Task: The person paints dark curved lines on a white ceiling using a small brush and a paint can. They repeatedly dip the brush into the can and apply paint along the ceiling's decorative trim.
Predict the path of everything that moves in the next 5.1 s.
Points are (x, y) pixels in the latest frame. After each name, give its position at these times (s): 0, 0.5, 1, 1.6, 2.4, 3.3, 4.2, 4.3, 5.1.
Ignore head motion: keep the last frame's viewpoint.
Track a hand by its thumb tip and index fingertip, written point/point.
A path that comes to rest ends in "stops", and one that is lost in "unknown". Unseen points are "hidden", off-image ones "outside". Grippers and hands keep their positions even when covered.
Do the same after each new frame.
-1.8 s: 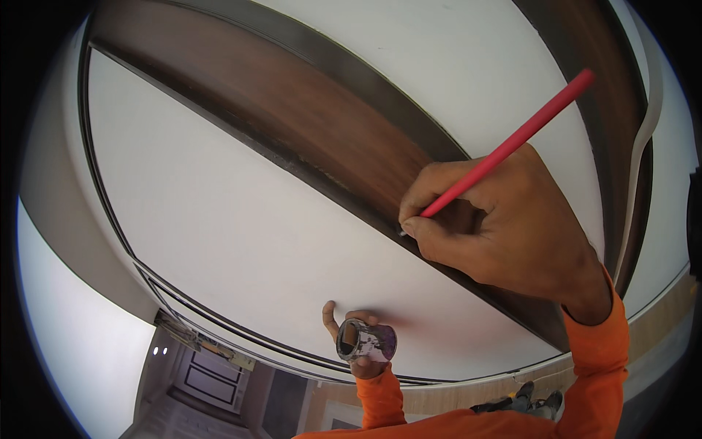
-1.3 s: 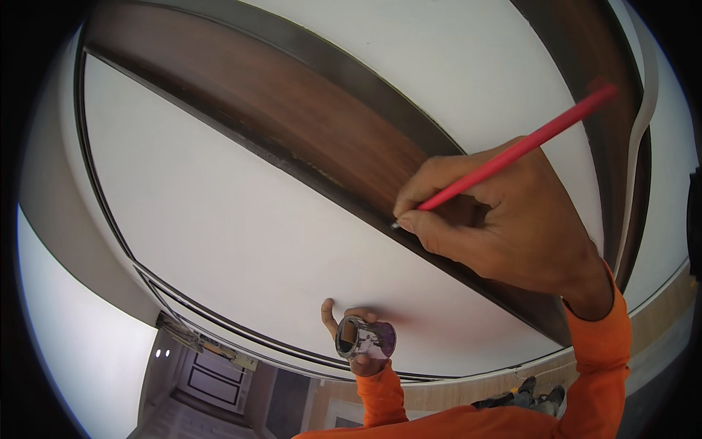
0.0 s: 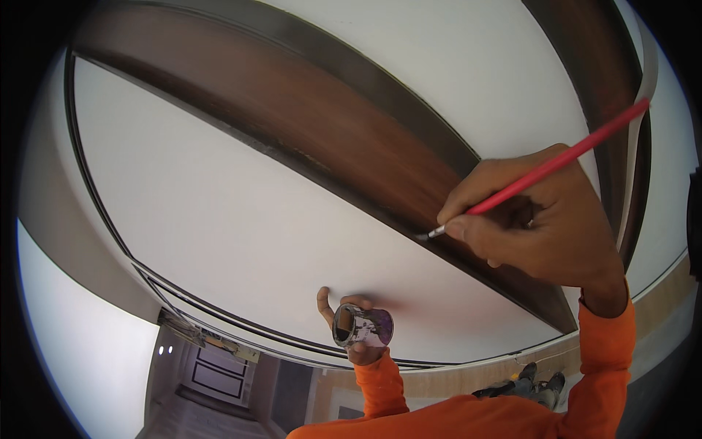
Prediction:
small red-handled paintbrush: (534, 176) (419, 99) (466, 153) (445, 150) (435, 221) (395, 224) (342, 302) (347, 311) (350, 286)
small paint can with a scraper in it: (362, 327) (366, 323) (366, 321) (364, 320) (360, 318) (370, 316) (362, 339) (364, 341) (369, 337)
left hand: (359, 340)/(320, 288) (370, 337)/(329, 285) (369, 336)/(331, 282) (373, 336)/(333, 281) (371, 338)/(333, 279) (391, 325)/(337, 277) (388, 355)/(334, 296) (390, 356)/(335, 297) (391, 353)/(344, 291)
right hand: (464, 222)/(458, 221) (343, 155)/(323, 148) (397, 189)/(375, 180) (392, 186)/(371, 173) (394, 215)/(373, 203) (367, 196)/(350, 184) (355, 230)/(333, 210) (357, 234)/(335, 213) (347, 216)/(334, 198)

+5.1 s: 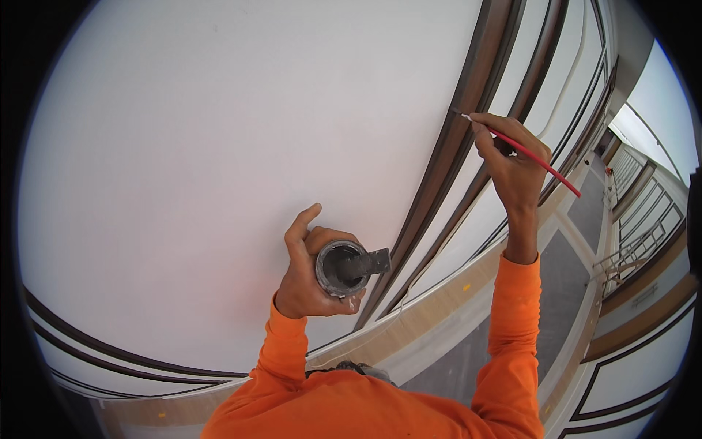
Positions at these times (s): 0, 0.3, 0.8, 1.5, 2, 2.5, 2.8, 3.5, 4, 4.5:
small red-handled paintbrush: (522, 149) (509, 154) (517, 149) (514, 142) (522, 142) (521, 133) (520, 131) (532, 83) (550, 84) (558, 116)
small paint can with a scraper in it: (342, 269) (349, 258) (347, 254) (343, 254) (344, 254) (343, 255) (345, 254) stops
left hand: (359, 288)/(318, 208) (364, 277)/(327, 200) (365, 272)/(327, 196) (361, 273)/(323, 194) (361, 273)/(323, 192) (360, 273)/(322, 194) (361, 274)/(325, 193) (361, 273)/(329, 198) (365, 276)/(331, 201) (368, 277)/(333, 202)
right hand: (482, 126)/(478, 115) (475, 135)/(471, 124) (480, 126)/(476, 116) (476, 124)/(474, 114) (484, 119)/(481, 110) (482, 112)/(478, 105) (479, 110)/(476, 101) (491, 59)/(489, 49) (505, 53)/(503, 44) (516, 90)/(511, 89)

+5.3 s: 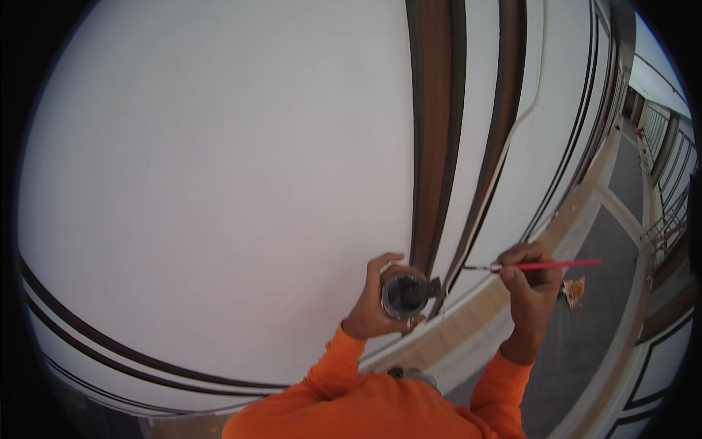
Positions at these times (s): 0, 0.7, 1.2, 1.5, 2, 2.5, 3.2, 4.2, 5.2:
small red-handled paintbrush: (533, 266) (539, 271) (518, 326) (489, 338) (478, 334) (486, 327) (562, 230) hidden hidden
small paint can with a scraper in it: (405, 297) (404, 315) (425, 319) (439, 334) (432, 332) (431, 326) (379, 329) (364, 334) (359, 333)
left hand: (425, 323)/(400, 256) (417, 335)/(415, 296) (433, 340)/(439, 305) (443, 357)/(450, 317) (435, 353)/(444, 312) (437, 349)/(442, 306) (406, 361)/(389, 300) (388, 343)/(335, 295) (372, 347)/(325, 299)
right hand: (504, 269)/(511, 263) (525, 270)/(524, 268) (504, 323)/(508, 319) (458, 334)/(462, 327) (443, 330)/(445, 324) (446, 326)/(447, 318) (566, 224)/(560, 222) unknown

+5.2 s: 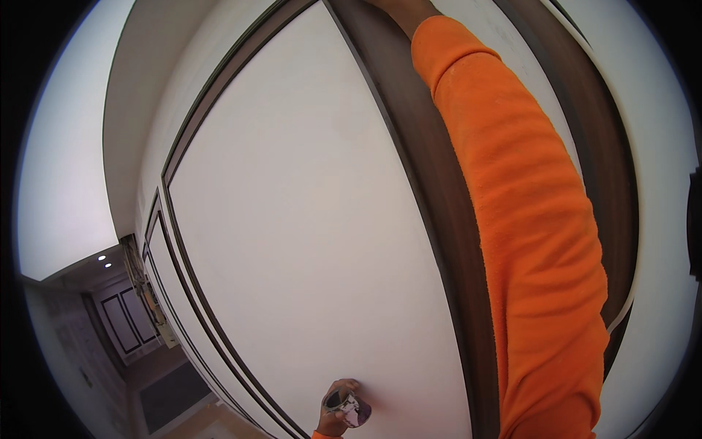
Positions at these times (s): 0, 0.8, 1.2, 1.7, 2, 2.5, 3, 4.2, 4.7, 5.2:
left hand: (341, 412)/(351, 386) (338, 394)/(353, 383) (349, 404)/(358, 385) (343, 392)/(359, 386) (344, 399)/(357, 384) (359, 399)/(360, 387) (358, 407)/(362, 386) (360, 424)/(362, 389) (356, 421)/(359, 389) (353, 416)/(359, 387)

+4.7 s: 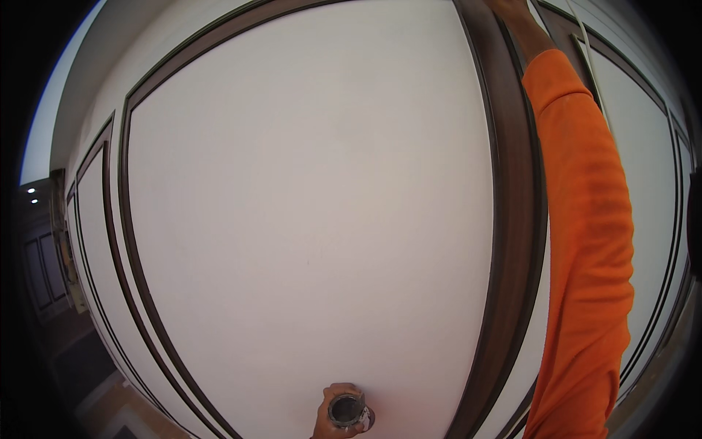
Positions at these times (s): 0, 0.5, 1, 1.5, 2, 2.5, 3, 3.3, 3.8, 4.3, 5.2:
small paint can with a scraper in it: (350, 412) (348, 409) (347, 409) (350, 412) (351, 413) (349, 413) (349, 413) (350, 413) (351, 412) (349, 413) (372, 418)
left hand: (368, 429)/(358, 393) (365, 423)/(357, 391) (364, 430)/(356, 394) (367, 424)/(357, 397) (369, 419)/(358, 395) (367, 424)/(356, 395) (367, 422)/(357, 397) (367, 422)/(358, 398) (368, 421)/(359, 397) (367, 420)/(356, 398) (386, 435)/(380, 403)

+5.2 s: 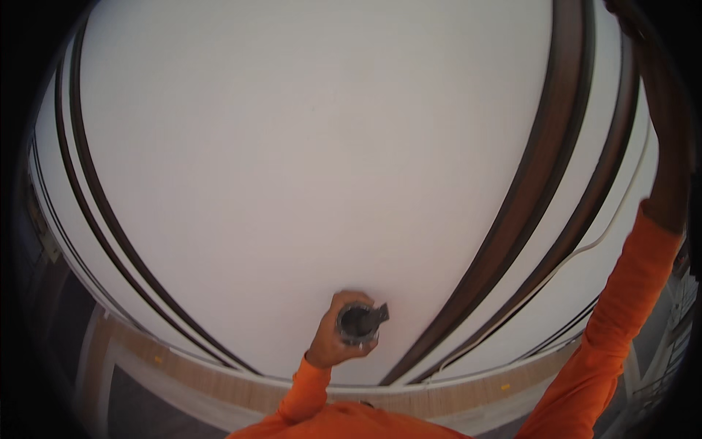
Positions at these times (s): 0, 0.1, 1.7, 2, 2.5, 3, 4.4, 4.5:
small red-handled paintbrush: hidden (582, 190) (495, 280) (652, 101) hidden hidden hidden hidden
small paint can with a scraper in it: (358, 324) (361, 334) (386, 345) (357, 330) (363, 325) (347, 343) (338, 328) (334, 327)
left hand: (374, 343)/(364, 306) (382, 353)/(372, 311) (400, 368)/(396, 324) (381, 345)/(365, 308) (380, 348)/(375, 305) (365, 360)/(358, 323) (355, 339)/(347, 313) (351, 336)/(345, 314)

